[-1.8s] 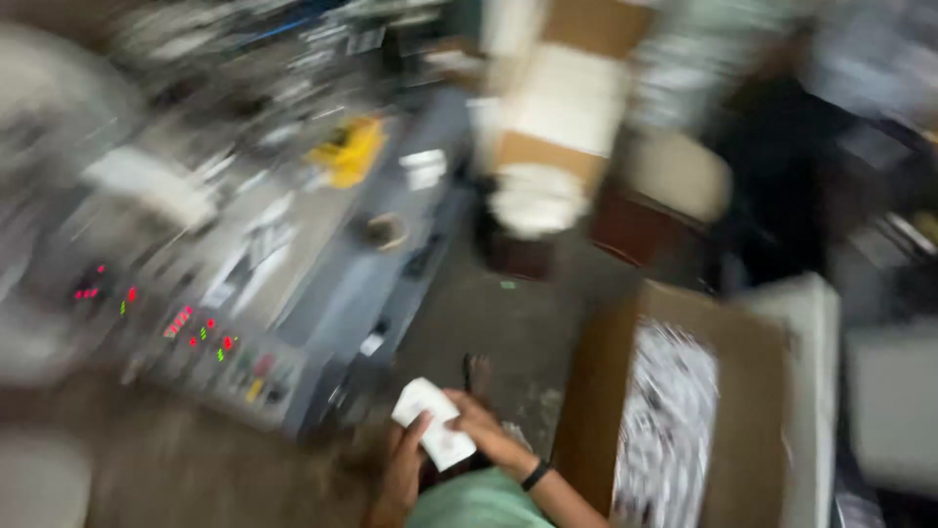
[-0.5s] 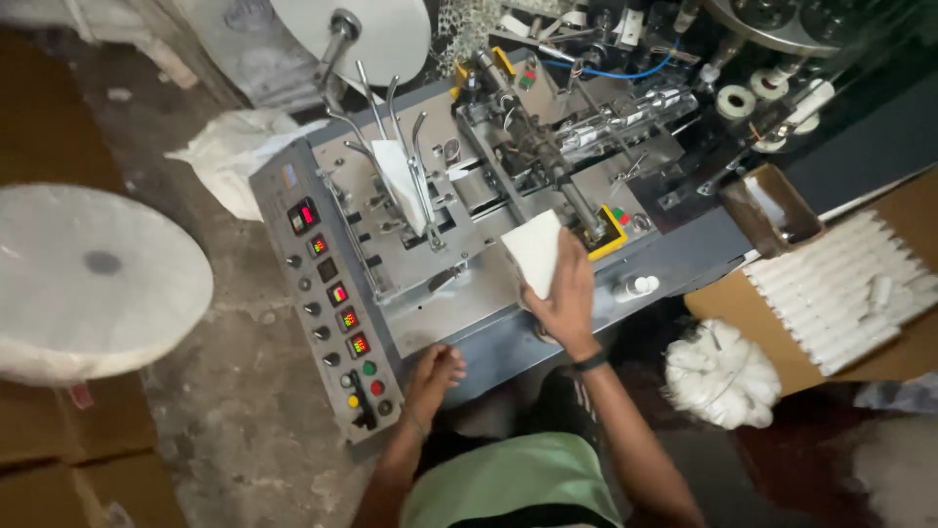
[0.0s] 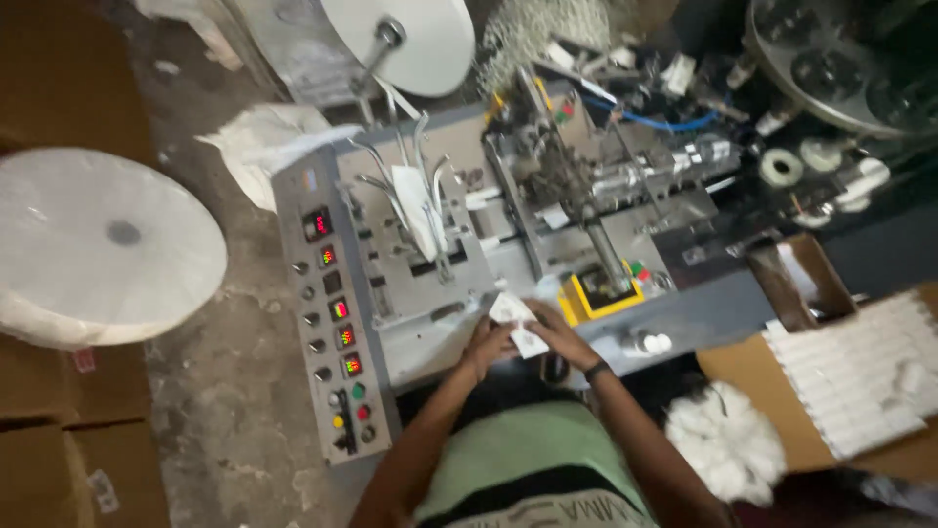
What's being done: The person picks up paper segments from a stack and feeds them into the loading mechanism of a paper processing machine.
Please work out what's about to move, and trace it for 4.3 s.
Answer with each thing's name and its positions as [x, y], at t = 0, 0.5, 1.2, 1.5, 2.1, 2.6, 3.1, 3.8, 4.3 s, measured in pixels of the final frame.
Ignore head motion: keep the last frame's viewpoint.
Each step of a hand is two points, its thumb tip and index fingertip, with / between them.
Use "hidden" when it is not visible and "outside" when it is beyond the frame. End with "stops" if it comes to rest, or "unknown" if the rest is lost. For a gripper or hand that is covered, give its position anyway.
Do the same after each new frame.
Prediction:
stack of white paper cup blanks: [517, 324] [524, 307] [531, 311] [531, 311] [531, 311] [531, 311] [531, 303] [531, 312] [531, 312]
bundle of white paper cup blanks: hidden hidden [460, 329] [424, 325] [457, 357] [450, 347] [471, 345] [438, 356] [468, 346]
left hand: [511, 325]/[503, 320] [515, 313]/[509, 315] [423, 282]/[463, 305] [377, 296]/[417, 302] [444, 326]/[455, 364] [447, 347]/[442, 340] [469, 355]/[464, 332] [479, 304]/[479, 337] [451, 369]/[462, 349]
right hand: [525, 329]/[527, 298] [532, 331]/[546, 304] [453, 357]/[469, 301] [442, 382]/[430, 320] [438, 388]/[440, 366] [473, 357]/[463, 328] [537, 332]/[535, 301] [462, 381]/[465, 368] [496, 346]/[494, 315]

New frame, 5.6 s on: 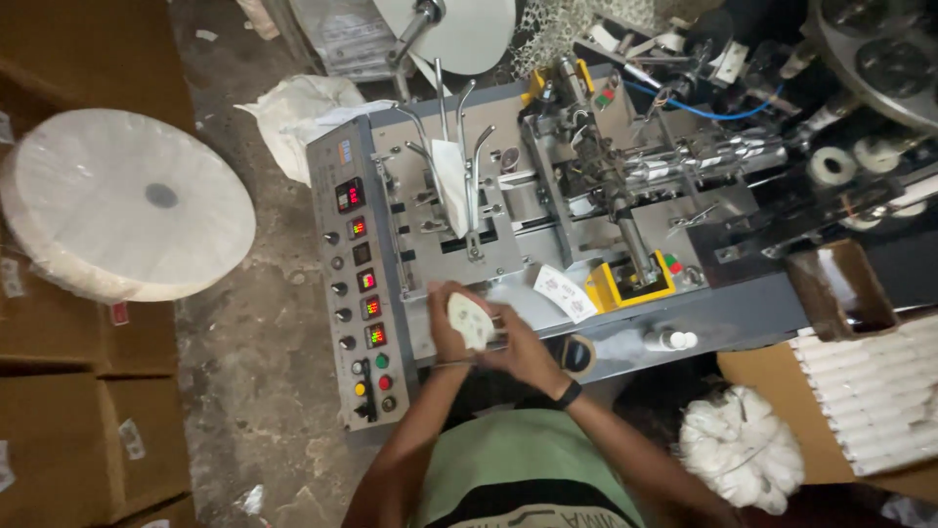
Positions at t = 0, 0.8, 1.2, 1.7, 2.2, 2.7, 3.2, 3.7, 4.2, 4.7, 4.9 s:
bundle of white paper cup blanks: [471, 320] [503, 304] [507, 312] [489, 321] [503, 322] [506, 318] [493, 319] [506, 324] [500, 311] [484, 320] [483, 327]
left hand: [444, 290]/[473, 304] [487, 294]/[496, 285] [509, 287]/[510, 310] [484, 330]/[477, 309] [503, 320]/[501, 295] [500, 286]/[507, 308] [489, 330]/[484, 312] [501, 332]/[496, 311] [479, 278]/[498, 287] [474, 281]/[492, 324] [463, 291]/[480, 330]
right hand: [481, 356]/[483, 310] [521, 337]/[518, 308] [487, 356]/[501, 336] [507, 330]/[505, 302] [555, 316]/[558, 283] [487, 361]/[503, 318] [513, 328]/[510, 303] [568, 313]/[573, 284] [508, 347]/[508, 302] [474, 362]/[491, 348] [470, 375]/[478, 349]

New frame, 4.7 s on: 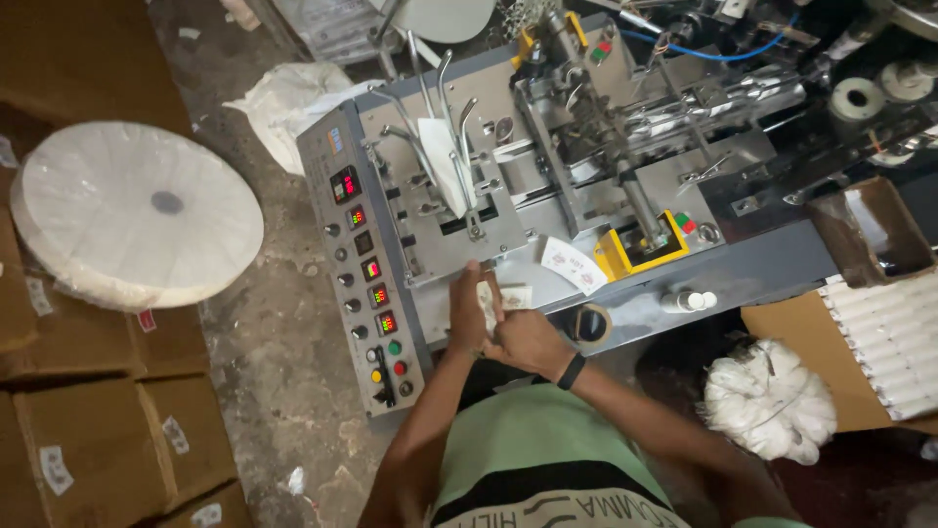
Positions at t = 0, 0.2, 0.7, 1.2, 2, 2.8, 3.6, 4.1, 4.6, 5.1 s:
bundle of white paper cup blanks: [487, 304] [487, 310] [503, 301] [521, 274] [503, 289] [500, 297] [510, 298] [495, 295] [468, 304] [498, 298]
left hand: [470, 265]/[494, 307] [464, 275]/[485, 313] [486, 328]/[492, 303] [500, 279]/[501, 264] [493, 260]/[503, 307] [489, 317]/[492, 299] [531, 306]/[518, 283] [511, 289]/[506, 313] [451, 275]/[464, 273] [482, 316]/[484, 295]
right hand: [482, 346]/[499, 330] [479, 359]/[485, 332] [539, 286]/[545, 260] [539, 302]/[538, 266] [494, 340]/[492, 327] [565, 283]/[568, 255] [491, 342]/[502, 321] [487, 349]/[489, 336] [480, 338]/[480, 307] [567, 285]/[570, 258]

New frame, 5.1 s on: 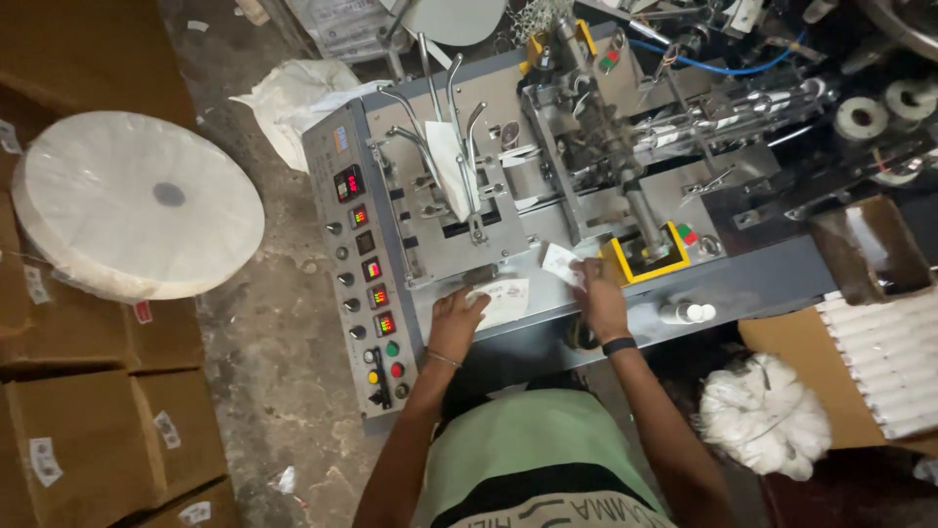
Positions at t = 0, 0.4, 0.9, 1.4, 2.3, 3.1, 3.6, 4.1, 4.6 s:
bundle of white paper cup blanks: [500, 301] [499, 289] [513, 297] [499, 296] [485, 291] [500, 297] [507, 297] [495, 280] [467, 289]
left hand: [483, 318]/[486, 297] [494, 282]/[499, 261] [509, 278]/[507, 297] [483, 301]/[481, 287] [451, 256]/[483, 274] [492, 314]/[492, 291] [509, 298]/[499, 276] [503, 296]/[506, 273] [433, 264]/[461, 279]
right hand: [569, 290]/[573, 263] [515, 322]/[510, 290] [485, 353]/[493, 344] [514, 302]/[510, 267] [488, 334]/[502, 284] [544, 277]/[553, 253] [556, 292]/[560, 258] [509, 314]/[511, 296] [476, 309]/[489, 296]

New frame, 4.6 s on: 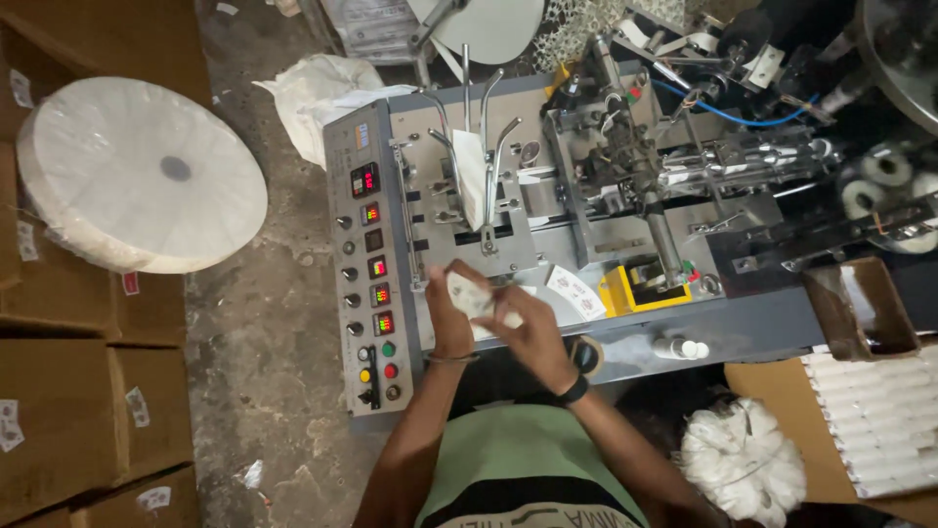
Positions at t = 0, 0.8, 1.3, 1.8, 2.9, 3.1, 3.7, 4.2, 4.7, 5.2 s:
stack of white paper cup blanks: [576, 292] [576, 292] [576, 292] [576, 292] [576, 292] [576, 292] [571, 289] [494, 299] [476, 282] [488, 307]
bundle of white paper cup blanks: [478, 299] [508, 313] [528, 302] [497, 301] [519, 305] [479, 312] [506, 305] [519, 295] [519, 295] [493, 324]
left hand: [448, 270]/[472, 288] [507, 305]/[505, 284] [531, 280]/[524, 302] [486, 298]/[483, 280] [508, 277]/[507, 315] [487, 291]/[482, 277] [496, 317]/[500, 290] [458, 259]/[481, 274] [464, 252]/[465, 255] [479, 314]/[468, 297]
right hand: [485, 319]/[500, 308] [566, 314]/[573, 287] [491, 348]/[504, 339] [518, 305]/[522, 279] [482, 364]/[501, 353] [485, 342]/[490, 302] [568, 313]/[577, 291] [492, 331]/[506, 285] [489, 317]/[494, 287] [506, 327]/[511, 292]

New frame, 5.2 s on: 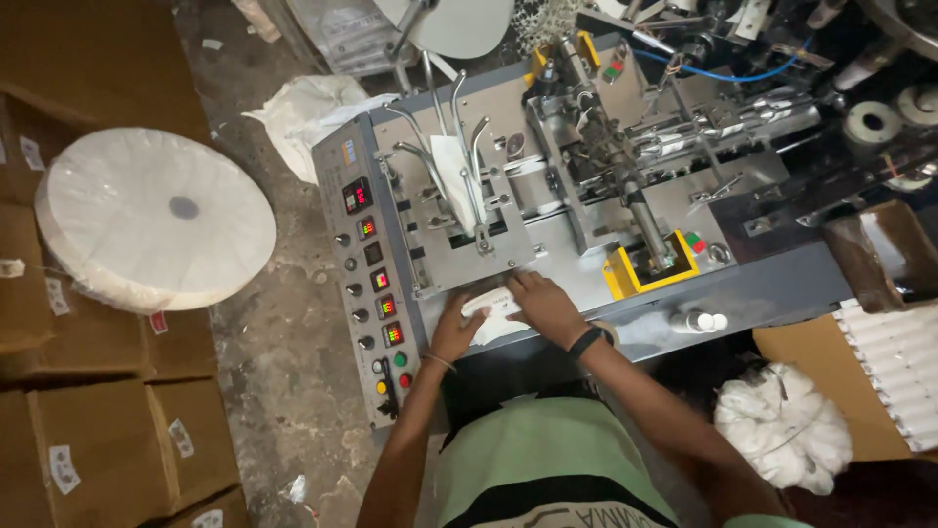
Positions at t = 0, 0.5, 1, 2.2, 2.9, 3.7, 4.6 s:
bundle of white paper cup blanks: [495, 321] [516, 358] [457, 306] [497, 318] [499, 314] [423, 142] [428, 135]
left hand: [484, 311]/[471, 296] [525, 377]/[521, 373] [487, 334]/[478, 299] [493, 329]/[462, 296] [491, 344]/[468, 300] [381, 180]/[365, 169] [418, 144]/[428, 117]
right hand: [510, 322]/[511, 286] [498, 339]/[499, 323] [453, 296]/[434, 280] [514, 342]/[531, 273] [517, 337]/[531, 274] [467, 168]/[452, 139] [478, 185]/[472, 169]

